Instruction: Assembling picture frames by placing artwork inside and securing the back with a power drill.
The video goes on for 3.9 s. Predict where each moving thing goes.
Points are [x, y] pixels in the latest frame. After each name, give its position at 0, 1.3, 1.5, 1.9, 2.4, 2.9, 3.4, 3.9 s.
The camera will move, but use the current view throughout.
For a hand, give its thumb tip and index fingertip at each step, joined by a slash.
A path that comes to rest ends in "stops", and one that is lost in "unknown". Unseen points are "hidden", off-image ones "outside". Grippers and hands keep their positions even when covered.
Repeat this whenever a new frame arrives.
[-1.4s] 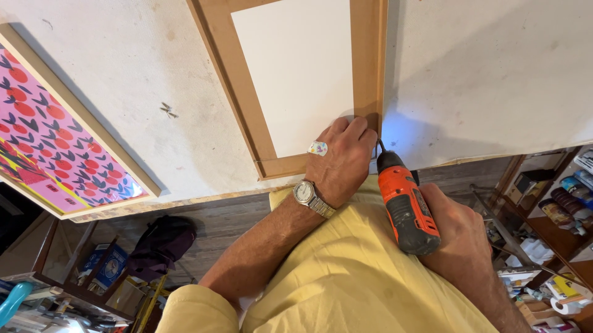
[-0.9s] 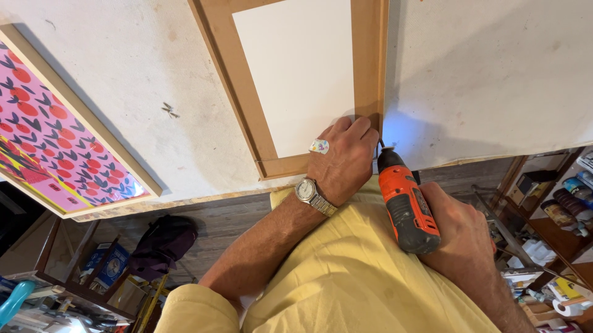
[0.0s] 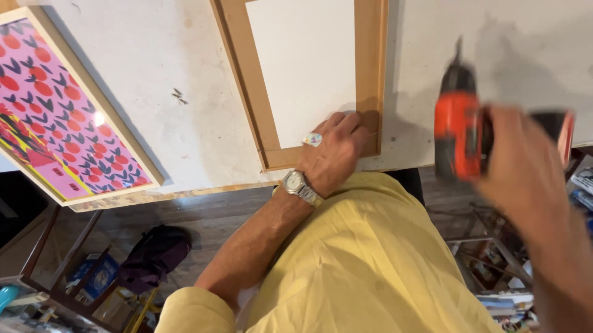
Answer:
orange and black cordless drill: [471, 132] [495, 67] stops
wooden picture frame with deer artwork: [306, 61] [317, 85] [316, 93] [321, 91] [329, 184] [315, 156] [323, 169] [345, 164]
left hand: [348, 138]/[351, 146] [274, 179]/[268, 153] [282, 186]/[255, 153] [260, 131]/[240, 111] [189, 194]/[189, 165] [219, 183]/[217, 132] [226, 226]/[217, 161] [256, 244]/[236, 178]
right hand: [473, 161]/[483, 118] [317, 194]/[315, 172] [330, 181]/[335, 161] [362, 131]/[390, 90] [442, 167]/[427, 114] [429, 212]/[426, 136] [448, 192]/[437, 125] [445, 145]/[431, 102]

